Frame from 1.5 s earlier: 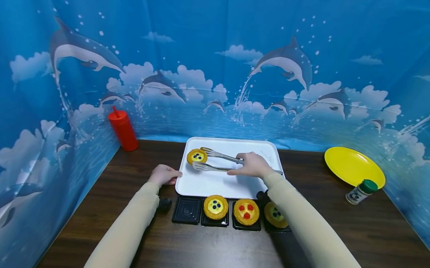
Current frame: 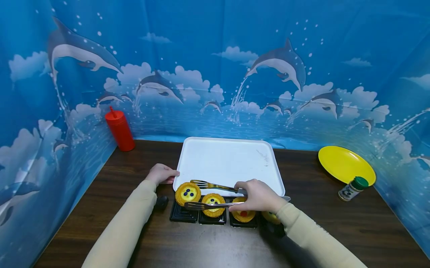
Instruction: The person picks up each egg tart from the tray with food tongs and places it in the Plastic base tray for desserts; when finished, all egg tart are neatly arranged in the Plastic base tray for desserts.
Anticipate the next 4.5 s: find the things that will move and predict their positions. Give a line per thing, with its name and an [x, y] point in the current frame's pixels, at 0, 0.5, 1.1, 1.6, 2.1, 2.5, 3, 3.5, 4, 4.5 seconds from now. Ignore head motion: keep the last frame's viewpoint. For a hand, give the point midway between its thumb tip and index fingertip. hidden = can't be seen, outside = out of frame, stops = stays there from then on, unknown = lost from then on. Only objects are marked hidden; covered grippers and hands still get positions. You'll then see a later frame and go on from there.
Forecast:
metal food tongs: [227, 196] [225, 204] [225, 206] [226, 206] [228, 203] [240, 201] [260, 196] [275, 193] [288, 188] [297, 177]
egg tart with blueberries: [188, 194] [187, 202] [187, 204] stops
right hand: [227, 201] [225, 207] [224, 209] [224, 209] [227, 206] [237, 205] [256, 201] [273, 198] [286, 195] [296, 185]

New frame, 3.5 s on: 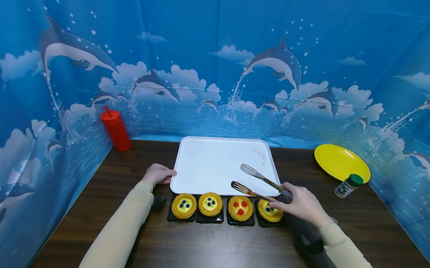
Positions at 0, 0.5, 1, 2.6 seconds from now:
metal food tongs: [272, 191] [284, 186] [294, 176] [299, 169]
right hand: [270, 197] [282, 193] [293, 184] [297, 180]

